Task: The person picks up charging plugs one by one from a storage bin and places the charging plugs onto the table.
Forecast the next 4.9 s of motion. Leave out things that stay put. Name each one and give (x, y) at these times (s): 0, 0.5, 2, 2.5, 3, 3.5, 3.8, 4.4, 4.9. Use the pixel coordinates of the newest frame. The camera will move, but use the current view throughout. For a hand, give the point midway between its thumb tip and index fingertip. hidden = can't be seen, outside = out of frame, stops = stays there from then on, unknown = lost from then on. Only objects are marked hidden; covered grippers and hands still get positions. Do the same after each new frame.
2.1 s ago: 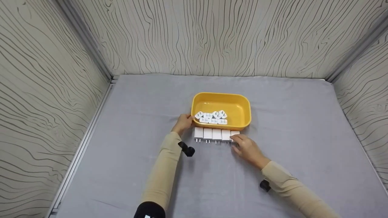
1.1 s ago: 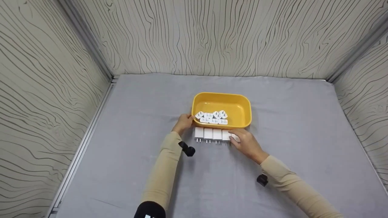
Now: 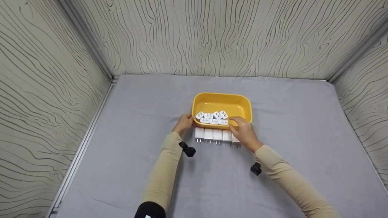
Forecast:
white charging plug: (223, 114) (223, 114) (223, 114) (223, 114) (223, 115) (225, 114) (227, 113) (231, 116) (234, 118)
right hand: (234, 127) (233, 123) (228, 119) (226, 120) (226, 121) (228, 120) (231, 119) (235, 121) (239, 122)

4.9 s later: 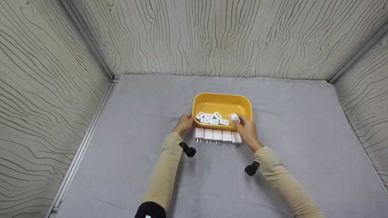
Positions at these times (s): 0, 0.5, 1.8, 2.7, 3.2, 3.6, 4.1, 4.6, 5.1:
white charging plug: (235, 118) (238, 121) (248, 133) (248, 139) (247, 138) (245, 137) stops
right hand: (239, 123) (243, 125) (254, 139) (253, 146) (253, 145) (252, 144) (250, 146) stops

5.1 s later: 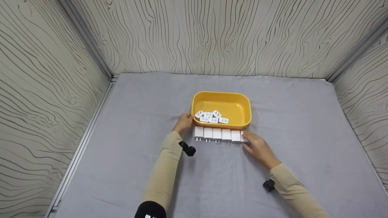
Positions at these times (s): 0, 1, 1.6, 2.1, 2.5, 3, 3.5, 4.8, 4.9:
right hand: (248, 145) (244, 145) (242, 142) (239, 139) (237, 136) (234, 129) (232, 126) (227, 124) (227, 124)

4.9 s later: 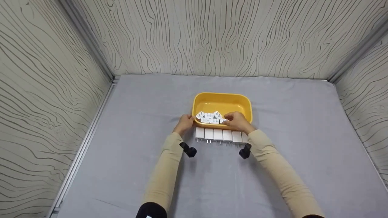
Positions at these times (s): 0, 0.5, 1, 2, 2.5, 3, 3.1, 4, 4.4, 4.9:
white charging plug: (224, 121) (224, 121) (226, 120) (229, 119) (231, 119) (231, 120) (231, 120) (232, 121) (237, 122) (240, 124)
right hand: (228, 125) (226, 127) (227, 128) (231, 127) (232, 126) (233, 125) (233, 125) (236, 126) (240, 128) (244, 129)

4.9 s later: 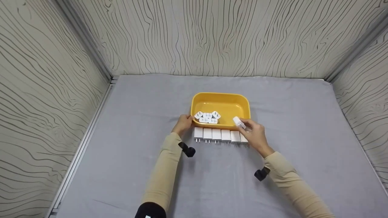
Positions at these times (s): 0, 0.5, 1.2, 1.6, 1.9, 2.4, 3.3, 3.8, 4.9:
white charging plug: (239, 123) (241, 124) (249, 126) (253, 129) (252, 130) (256, 133) (256, 135) (254, 136) (253, 137)
right hand: (243, 129) (244, 129) (252, 131) (257, 135) (256, 136) (260, 139) (261, 142) (259, 142) (259, 148)

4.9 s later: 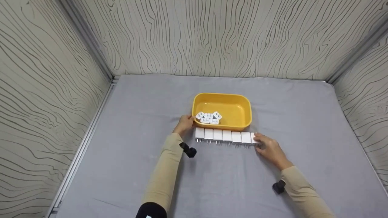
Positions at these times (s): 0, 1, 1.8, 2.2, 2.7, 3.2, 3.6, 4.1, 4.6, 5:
right hand: (260, 149) (255, 146) (247, 146) (244, 145) (240, 141) (236, 139) (233, 136) (230, 133) (227, 127) (228, 123)

